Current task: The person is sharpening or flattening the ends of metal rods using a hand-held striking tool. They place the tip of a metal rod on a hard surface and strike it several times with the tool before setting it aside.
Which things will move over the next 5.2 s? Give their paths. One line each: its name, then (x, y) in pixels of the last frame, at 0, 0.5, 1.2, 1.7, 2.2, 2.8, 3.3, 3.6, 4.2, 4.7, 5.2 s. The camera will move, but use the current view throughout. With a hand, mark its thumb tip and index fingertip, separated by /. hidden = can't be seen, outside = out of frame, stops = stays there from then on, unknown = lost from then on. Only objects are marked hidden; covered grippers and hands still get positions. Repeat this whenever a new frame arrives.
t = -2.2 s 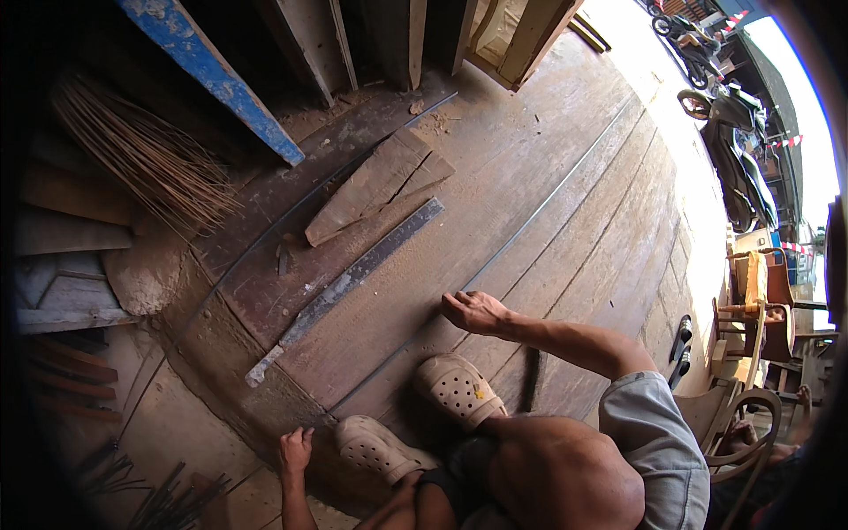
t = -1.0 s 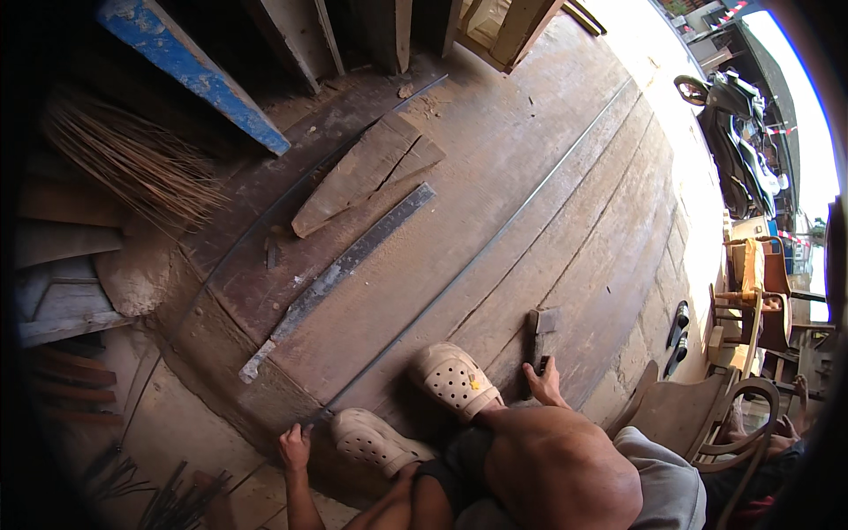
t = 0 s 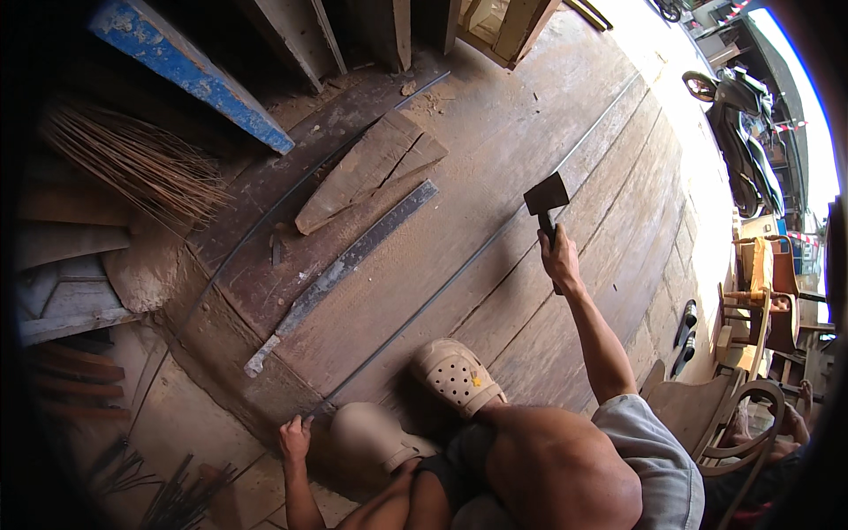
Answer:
long thin metal rod: (431, 301) (429, 305) (438, 293) (440, 284) (432, 293) (408, 322) (391, 337) (391, 349) stops
hatchet with dark handle: (547, 220) (549, 216) (544, 331) (543, 333) (542, 334) (540, 333) (540, 332) (545, 331) (541, 330) (546, 317) (548, 228)
left hand: (310, 418)/(300, 422) (313, 420)/(309, 425) (298, 434)/(292, 441) (291, 437)/(287, 445) (319, 410)/(311, 421) (313, 411)/(310, 416) (275, 457)/(268, 455) (305, 438)/(296, 434) (315, 425)/(310, 430) stops
right hand: (543, 233)/(553, 232) (544, 228)/(554, 231) (529, 339)/(541, 339) (529, 337)/(541, 337) (530, 337)/(542, 337) (529, 338)/(541, 337) (529, 339)/(541, 337) (529, 339)/(541, 338) (529, 340)/(542, 336) (539, 330)/(549, 334) (541, 237)/(549, 238)

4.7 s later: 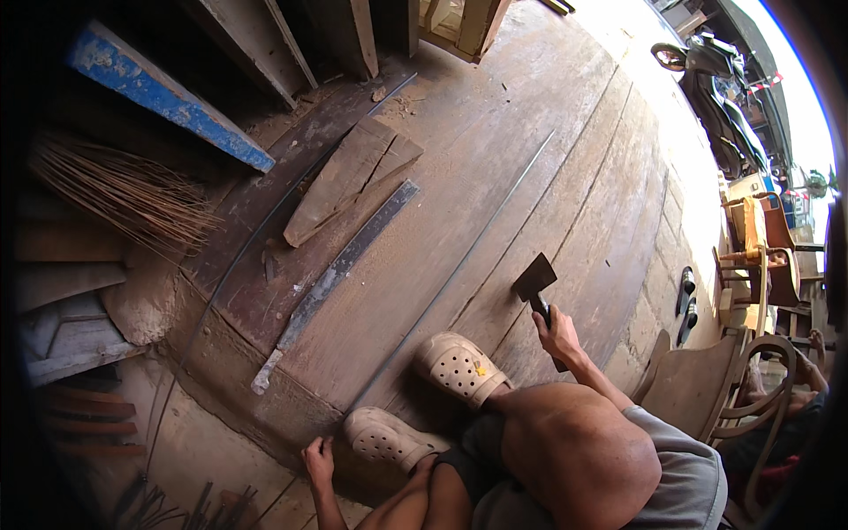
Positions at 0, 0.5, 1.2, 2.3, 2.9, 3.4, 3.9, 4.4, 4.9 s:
hatchet with dark handle: (538, 297) (527, 213) (526, 209) (552, 180) (517, 236) (507, 236) (518, 229) (549, 205) (549, 178)
right hand: (535, 314)/(546, 316) (524, 222)/(533, 223) (527, 225)/(538, 226) (544, 195)/(553, 200) (519, 249)/(530, 247) (513, 252)/(526, 250) (519, 247)/(531, 246) (537, 220)/(548, 222) (545, 195)/(554, 199)

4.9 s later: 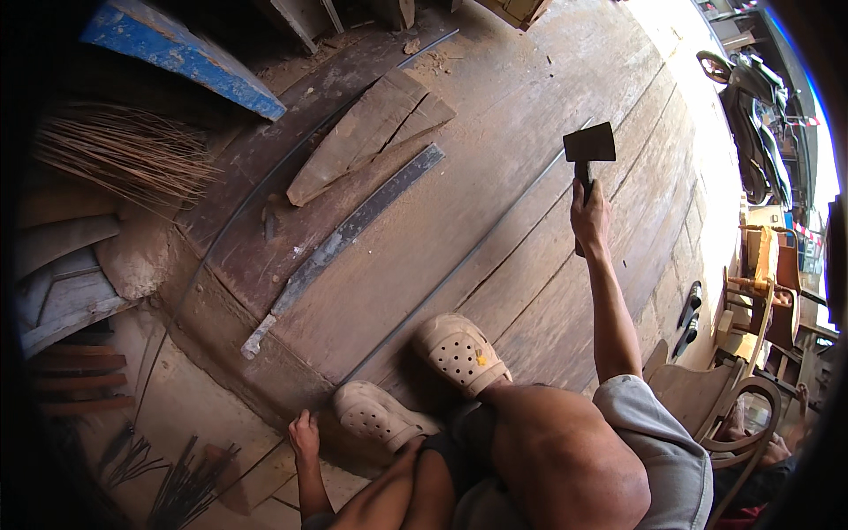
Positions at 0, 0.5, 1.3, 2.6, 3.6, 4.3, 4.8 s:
long thin metal rod: (386, 338) (385, 336) (389, 332) (391, 333) (406, 326) (395, 323) (393, 327)
hatchet with dark handle: (584, 167) (516, 243) (529, 291) (531, 219) (551, 246) (549, 249) (555, 243)
left hand: (314, 415)/(307, 414) (313, 414)/(306, 409) (317, 406)/(311, 410) (316, 412)/(314, 410) stops
right hand: (578, 184)/(585, 190) (517, 261)/(531, 258) (527, 309)/(538, 305) (537, 234)/(550, 233) (546, 258)/(555, 264) (542, 264)/(554, 267) (553, 257)/(563, 263)

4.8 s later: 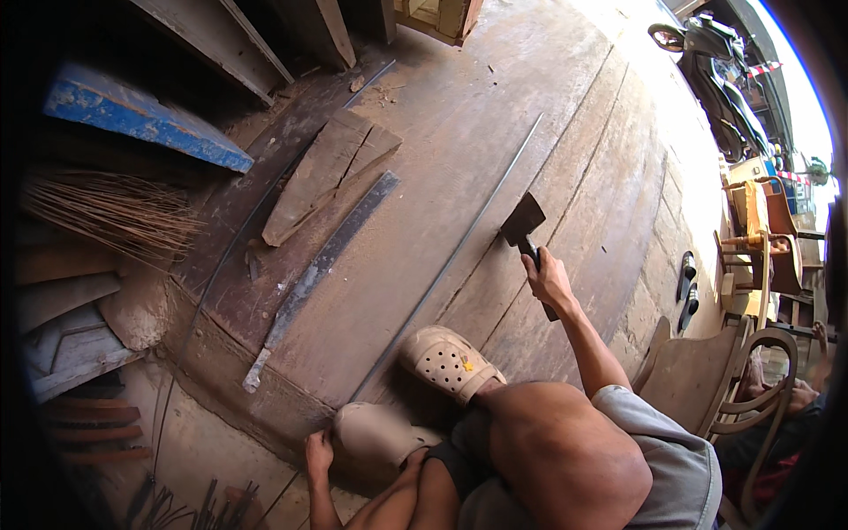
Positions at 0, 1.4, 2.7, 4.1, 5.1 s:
long thin metal rod: (387, 350) (393, 362) (378, 339) (395, 308) (404, 304)
hatchet with dark handle: (526, 242) (547, 155) (542, 280) (539, 273) (544, 147)
left hand: (327, 433)/(326, 435) (326, 439)/(327, 441) (290, 464)/(282, 464) (299, 449)/(293, 457) (297, 455)/(290, 467)
right hand: (526, 256)/(538, 261) (544, 168)/(556, 173) (546, 271)/(535, 288) (576, 329)/(568, 342) (534, 161)/(544, 170)

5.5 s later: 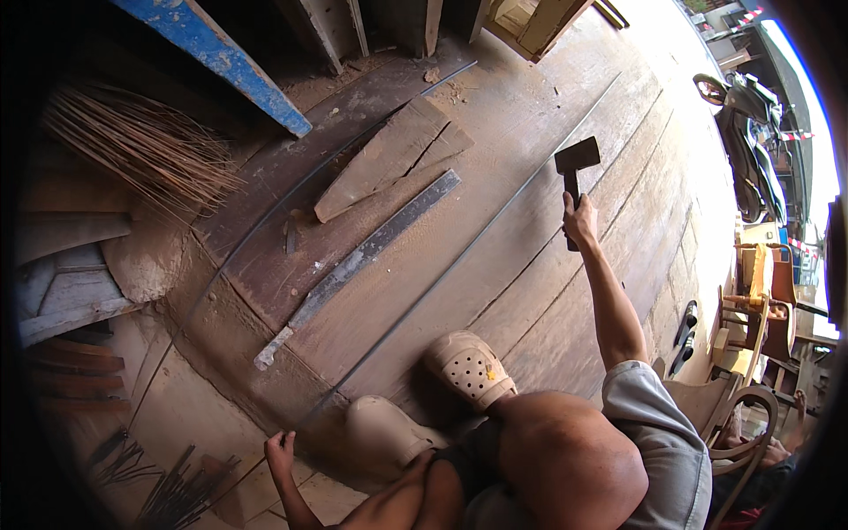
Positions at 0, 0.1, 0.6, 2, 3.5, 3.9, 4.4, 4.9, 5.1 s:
long thin metal rod: (421, 299) (430, 294) (412, 301) (426, 297) (439, 306) (440, 306) (445, 305) stops
hatchet with dark handle: (572, 179) (591, 190) (553, 226) (544, 311) (558, 306) (621, 201) (600, 167) (606, 155) (609, 155)
left hand: (292, 427)/(283, 438) (294, 426)/(284, 437) (297, 421)/(286, 430) (313, 421)/(306, 422) (337, 406)/(327, 415) (334, 411)/(327, 420) (333, 416)/(329, 425) stops
right hand: (577, 195)/(583, 206) (579, 204)/(583, 213) (545, 250)/(555, 255) (548, 364)/(538, 374) (547, 310)/(539, 323) (604, 217)/(605, 224) (594, 187)/(601, 192) (598, 167)/(604, 176) (606, 166)/(612, 174)

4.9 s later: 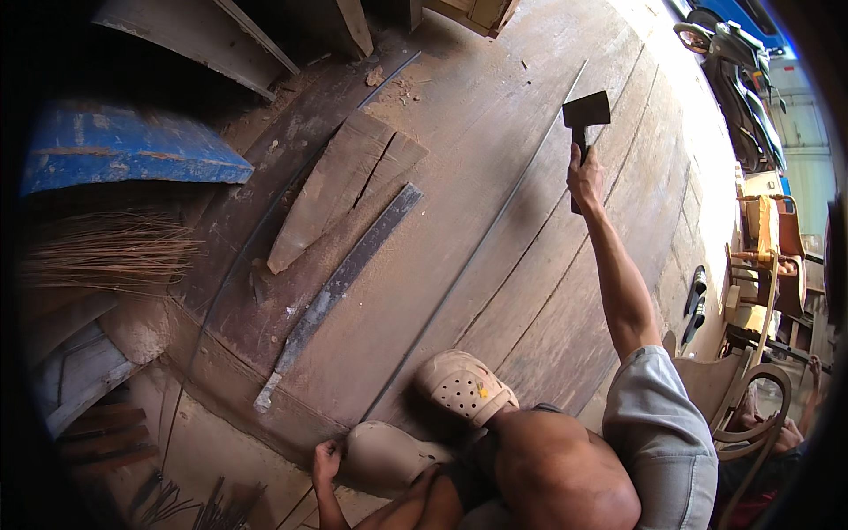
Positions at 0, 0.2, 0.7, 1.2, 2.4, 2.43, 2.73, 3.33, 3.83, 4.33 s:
long thin metal rod: (431, 318) (437, 318) (411, 306) (422, 330) (352, 391) (352, 391) (378, 309) (407, 373) (420, 332) (384, 344)
hatchet with dark handle: (580, 134) (585, 132) (583, 280) (559, 314) stops
left hand: (340, 444)/(340, 451) (340, 442)/(340, 446) (343, 427)/(336, 426) (389, 404)/(373, 384) (375, 430)/(356, 406) (379, 431)/(357, 406) (285, 449)/(273, 443) (431, 431)/(413, 396) (339, 450)/(328, 442) (352, 407)/(339, 394)
right hand: (575, 146)/(583, 153) (584, 141)/(593, 149) (575, 278)/(577, 291) (447, 292)/(432, 299) (521, 288)/(516, 280) (520, 290)/(515, 282) (514, 294)/(510, 287) (504, 298)/(500, 291) (504, 299)/(498, 294) (498, 298)/(493, 293)

